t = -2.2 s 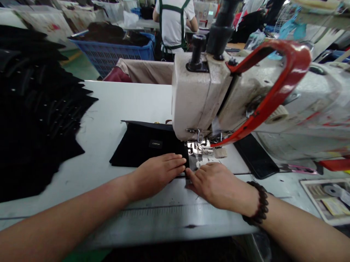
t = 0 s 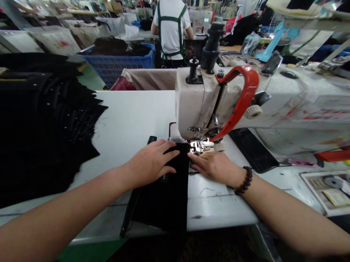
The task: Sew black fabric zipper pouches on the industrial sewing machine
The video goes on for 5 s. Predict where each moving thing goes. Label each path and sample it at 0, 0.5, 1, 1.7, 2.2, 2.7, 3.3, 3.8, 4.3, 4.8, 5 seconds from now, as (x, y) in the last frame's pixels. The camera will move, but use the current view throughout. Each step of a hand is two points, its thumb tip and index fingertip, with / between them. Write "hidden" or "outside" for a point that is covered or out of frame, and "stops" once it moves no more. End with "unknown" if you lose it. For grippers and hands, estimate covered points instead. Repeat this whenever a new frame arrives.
black fabric zipper pouch: (159, 189) (167, 192) (171, 181) (173, 187) (173, 187) (174, 187) (171, 184) (171, 174) (170, 158) (170, 146) (170, 141)
left hand: (174, 171)/(178, 157) (183, 173)/(187, 156) (183, 244)/(192, 211) (186, 241)/(197, 229) (190, 242)/(197, 229) (194, 247)/(199, 229) (185, 250)/(196, 234) (182, 228)/(195, 216) (180, 201)/(191, 193) (180, 178)/(188, 174) (180, 171)/(188, 168)
right hand: (192, 166)/(189, 155) (194, 165)/(190, 155) (214, 243)/(205, 234) (206, 241)/(204, 244) (208, 240)/(212, 253) (210, 242)/(205, 238) (208, 243)/(203, 245) (212, 235)/(199, 224) (199, 211)/(193, 197) (195, 190)/(191, 176) (193, 184)/(190, 169)

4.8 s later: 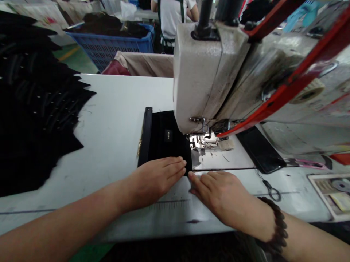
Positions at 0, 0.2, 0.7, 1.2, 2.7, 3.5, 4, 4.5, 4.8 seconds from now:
black fabric zipper pouch: (166, 140) (166, 135) (164, 125) (164, 120) (164, 120) (164, 118) stops
left hand: (176, 178)/(185, 173) (176, 169)/(185, 165) (176, 152)/(184, 151) (176, 145)/(184, 146) (185, 144)/(183, 143) (186, 144)/(181, 147) (180, 148)/(182, 148) (180, 146)/(182, 144) (182, 145)/(182, 143)
right hand: (193, 191)/(189, 175) (191, 183)/(188, 167) (190, 165)/(187, 152) (193, 158)/(190, 147) (192, 147)/(192, 150) (192, 147)/(191, 149) (196, 156)/(187, 146) (194, 157)/(186, 148) (193, 157)/(186, 147)

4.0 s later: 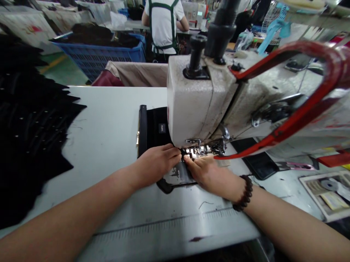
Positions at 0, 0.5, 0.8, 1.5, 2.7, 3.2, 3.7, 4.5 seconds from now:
black fabric zipper pouch: (159, 132) (158, 130) (157, 130) (156, 134) (150, 183) stops
left hand: (178, 161)/(180, 160) (177, 158)/(180, 156) (179, 157)/(179, 155) (179, 162)/(181, 160) (182, 189)/(185, 168) (188, 188)/(186, 169) (186, 216)/(188, 174) (185, 212)/(190, 171)
right hand: (193, 167)/(184, 157) (192, 168)/(184, 159) (191, 168)/(183, 159) (190, 167)/(185, 161) (195, 180)/(189, 173) (197, 184)/(202, 183) (204, 194)/(192, 183) (192, 185)/(188, 159)

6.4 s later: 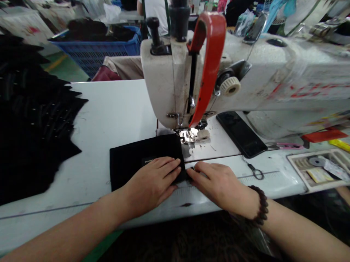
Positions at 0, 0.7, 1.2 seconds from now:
right hand: (195, 179)/(189, 173) (190, 179)/(189, 179) (188, 184)/(194, 186)

